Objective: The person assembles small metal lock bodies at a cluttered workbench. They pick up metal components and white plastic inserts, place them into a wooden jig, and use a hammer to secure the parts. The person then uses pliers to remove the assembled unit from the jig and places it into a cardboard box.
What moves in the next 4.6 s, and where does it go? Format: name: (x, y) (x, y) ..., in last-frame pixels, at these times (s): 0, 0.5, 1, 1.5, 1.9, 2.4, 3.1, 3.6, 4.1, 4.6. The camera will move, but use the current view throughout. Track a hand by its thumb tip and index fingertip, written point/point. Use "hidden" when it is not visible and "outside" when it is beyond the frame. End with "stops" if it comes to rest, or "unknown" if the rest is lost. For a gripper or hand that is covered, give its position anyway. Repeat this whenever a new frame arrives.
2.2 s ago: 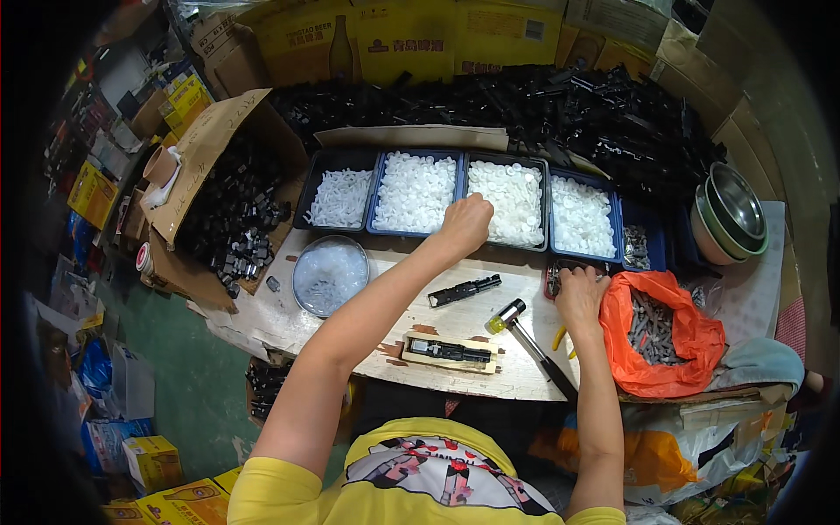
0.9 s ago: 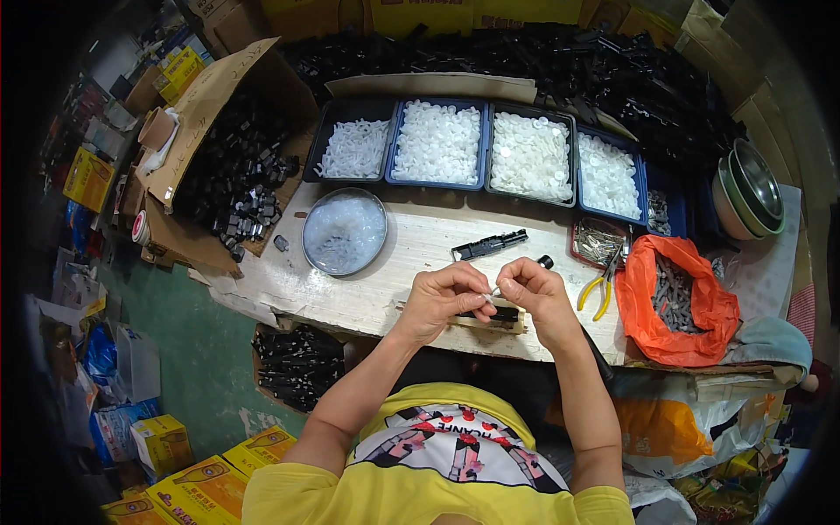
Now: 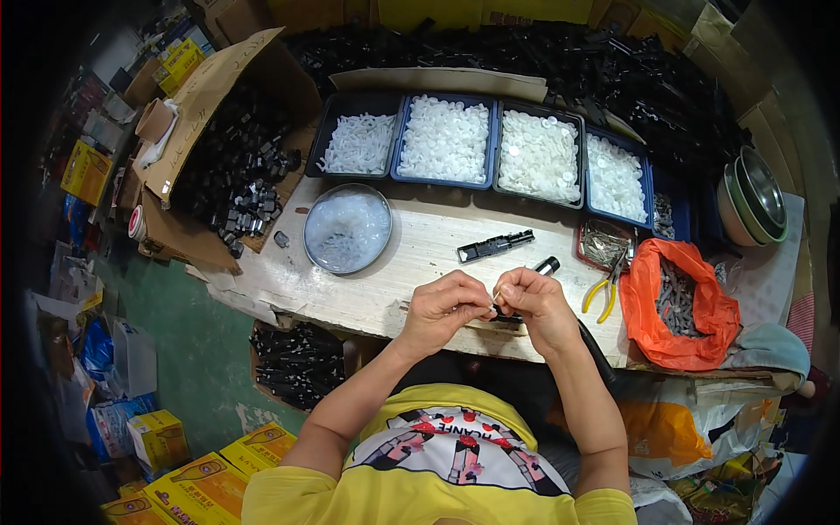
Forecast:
black lock body shell: (488, 315) (488, 315) (488, 315) (469, 309) (495, 313) (495, 313) (495, 313) (495, 313) hidden hidden
small white plastic disc: hidden hidden hidden hidden hidden hidden (593, 219) (512, 303) (501, 312) (511, 314)
thin metal pin: hidden hidden hidden hidden hidden hidden hidden (523, 299) (510, 312) (514, 315)
left hand: (484, 310)/(488, 303) (478, 311)/(485, 307) (464, 308)/(471, 295) (470, 321)/(474, 302) (510, 294)/(512, 277) (591, 198)/(594, 195) (596, 218)/(587, 219) (510, 310)/(517, 297) (508, 320)/(510, 310) (501, 316)/(509, 306)
right hand: (501, 286)/(497, 289) (492, 300)/(488, 302) (492, 313)/(490, 308) (497, 316)/(488, 308) (590, 268)/(591, 263) (590, 254)/(588, 247) (608, 257)/(610, 258) (530, 295)/(534, 294) (514, 305)/(521, 304) (520, 306)/(517, 307)

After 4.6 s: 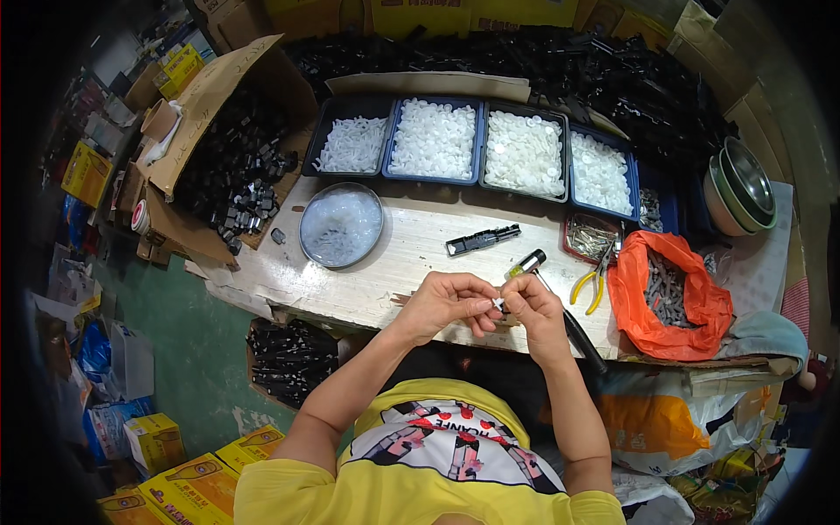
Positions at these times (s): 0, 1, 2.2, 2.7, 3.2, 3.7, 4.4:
black lock body shell: hidden (483, 306) (473, 301) (465, 301) stops
small translucent white plastic insert: hidden hidden hidden hidden hidden (344, 180) (334, 233)
left hand: (488, 304)/(496, 295) (476, 303)/(481, 293) (467, 309)/(468, 300) (459, 289)/(460, 272) (365, 150)/(369, 143) (338, 185)/(342, 180) (325, 236)/(326, 231)
right hand: (506, 295)/(504, 297) (494, 312)/(498, 302) (605, 274)/(608, 269) (660, 295)/(668, 288) (664, 291)/(670, 287) (671, 288)/(672, 285) (671, 286)/(674, 278)

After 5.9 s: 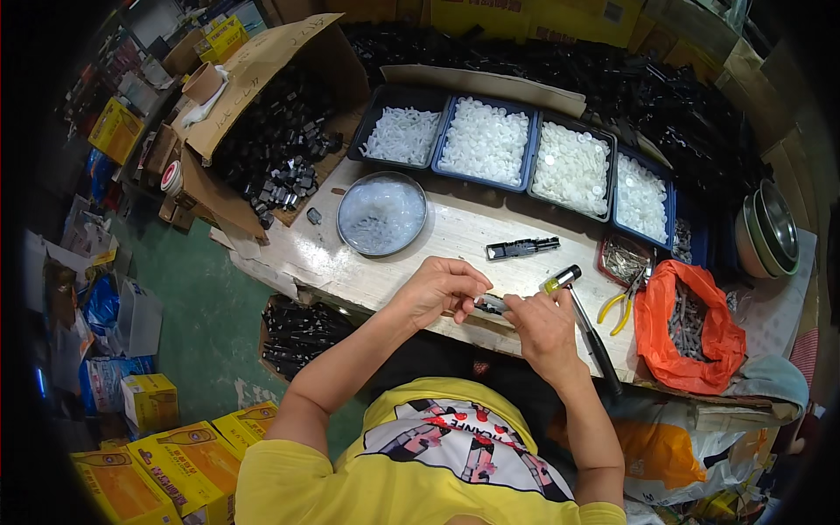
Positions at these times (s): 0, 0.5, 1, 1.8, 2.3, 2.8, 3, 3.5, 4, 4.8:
black lock body shell: (499, 306) (510, 310) (510, 312) (509, 313) (511, 313) (514, 313) (511, 312) (489, 305) (484, 303) (505, 312)
black lock cover shell: (522, 248) (522, 248) (522, 248) (522, 248) (522, 248) (544, 241) (548, 280) (489, 302) (485, 300) (506, 308)
gray plastic strip: (496, 302) (529, 316) (525, 313) (519, 314) (521, 316) (526, 314) (524, 314) hidden hidden hidden
left hand: (481, 281)/(486, 283) (498, 315)/(504, 294) (500, 318)/(505, 296) (499, 316)/(500, 312) (500, 317)/(498, 313) (500, 318)/(505, 305) (499, 320)/(504, 301) (465, 316)/(470, 285) (467, 315)/(478, 286) (469, 312)/(505, 310)
right hand: (510, 314)/(511, 301) (552, 318)/(553, 321) (541, 320)/(544, 322) (536, 316)/(545, 320) (537, 283)/(542, 274) (546, 259)/(551, 235) (546, 296)/(555, 273) (499, 318)/(502, 296) (495, 317)/(498, 293) (573, 340)/(577, 321)

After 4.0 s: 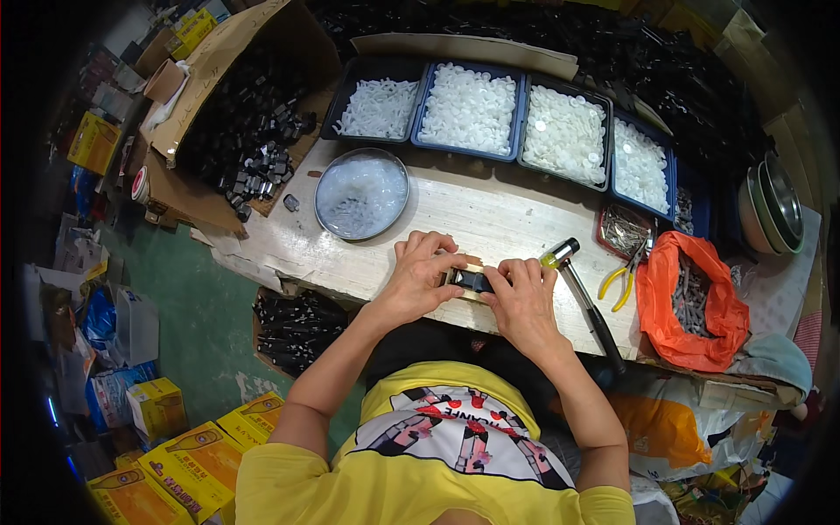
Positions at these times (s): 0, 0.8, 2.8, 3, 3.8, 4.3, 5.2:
yellow-faced hammer with black handle: (589, 304) (582, 325) (531, 298) (550, 292) (578, 301) stops
yellow-handled pliers: (627, 270) (627, 270) (627, 270) (627, 270) (634, 278) (525, 314) (517, 319)
black lock body shell: (476, 283) (500, 292) (485, 286) (495, 290) (471, 284) (462, 294) hidden
black lock cover shell: (476, 280) (500, 287) (486, 282) (495, 286) (470, 281) (462, 291) hidden
left hand: (459, 297)/(468, 266) (460, 294)/(499, 289) (452, 303)/(444, 256) (458, 305)/(456, 255) (480, 257)/(487, 236) (486, 294)/(488, 275) (387, 336)/(388, 326)
right hand: (489, 297)/(490, 272) (574, 321)/(577, 301) (499, 280)/(509, 279) (534, 273)/(536, 261) (618, 286)/(626, 290) (516, 326)/(525, 314) (519, 332)/(527, 320)

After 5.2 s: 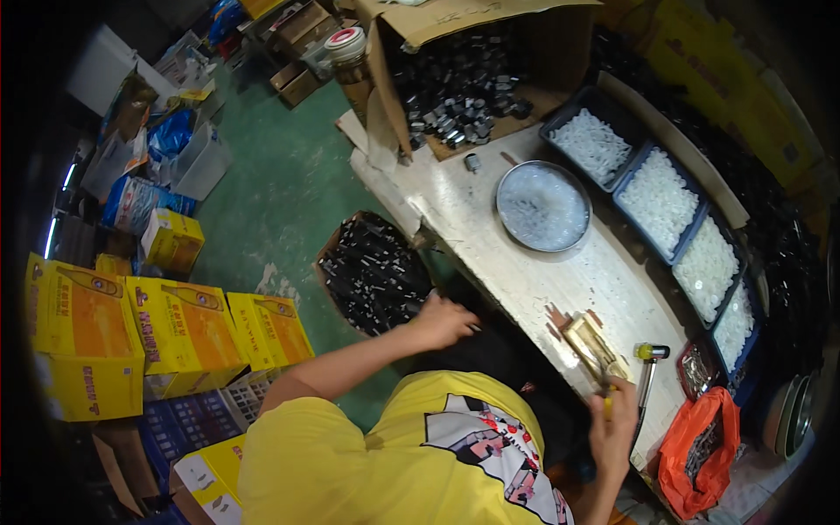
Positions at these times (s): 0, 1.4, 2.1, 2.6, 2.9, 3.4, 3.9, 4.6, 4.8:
yellow-handled pliers: (605, 390) (677, 407) hidden hidden hidden hidden hidden (682, 410) (682, 410)
small gray metal cap: (472, 163) (472, 163) (449, 186) stops
bunch of black lock shells: hidden hidden hidden hidden hidden (686, 147) (696, 134) (774, 95) (747, 198)
left hand: (463, 332)/(468, 324) (449, 175)/(451, 163) (452, 202)/(459, 193) (446, 214)/(445, 196) (443, 214)/(442, 198) (448, 208)/(446, 194) (449, 208)/(448, 193) (451, 201)/(448, 187) (451, 199)/(450, 185)
right hand: (593, 400)/(603, 393) (667, 409)/(673, 412) (729, 249)/(733, 252) (686, 169)/(696, 141) (680, 162)/(681, 143) (683, 157)/(686, 143) (699, 149)/(703, 134) (773, 139)/(782, 122) (746, 244)/(758, 217)

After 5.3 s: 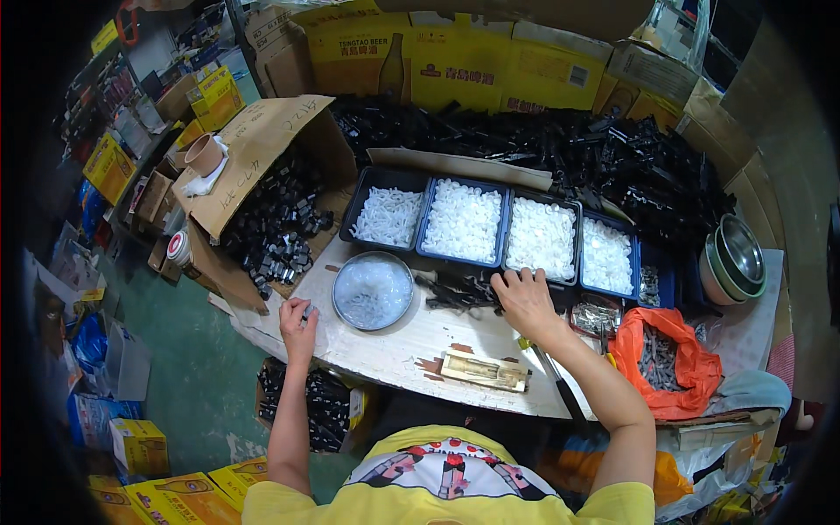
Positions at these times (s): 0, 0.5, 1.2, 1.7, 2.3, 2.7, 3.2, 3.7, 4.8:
small gray metal cap: (307, 312) (308, 310) (309, 310) (310, 309) (310, 306) (370, 341) (423, 350) (433, 359) (454, 363)
bunch of black lock shells: (475, 291) (498, 300) (498, 300) (505, 302) (511, 304) (521, 304) stops
black lock body shell: hidden hidden hidden hidden hidden (534, 338) (512, 374) (482, 369) (487, 370)
left hand: (314, 314)/(309, 304) (314, 314)/(305, 304) (315, 315)/(306, 306) (316, 313)/(308, 306) (314, 314)/(306, 304) (374, 351)/(370, 337) (420, 359)/(421, 346) (434, 369)/(435, 353) (455, 335)/(451, 326)
right hand: (507, 305)/(500, 282) (546, 337)/(556, 322) (525, 336)/(527, 326) (455, 310)/(450, 304) (512, 341)/(510, 332) (545, 356)/(542, 342) (470, 363)/(476, 363) (500, 344)/(489, 341) (592, 337)/(596, 333)

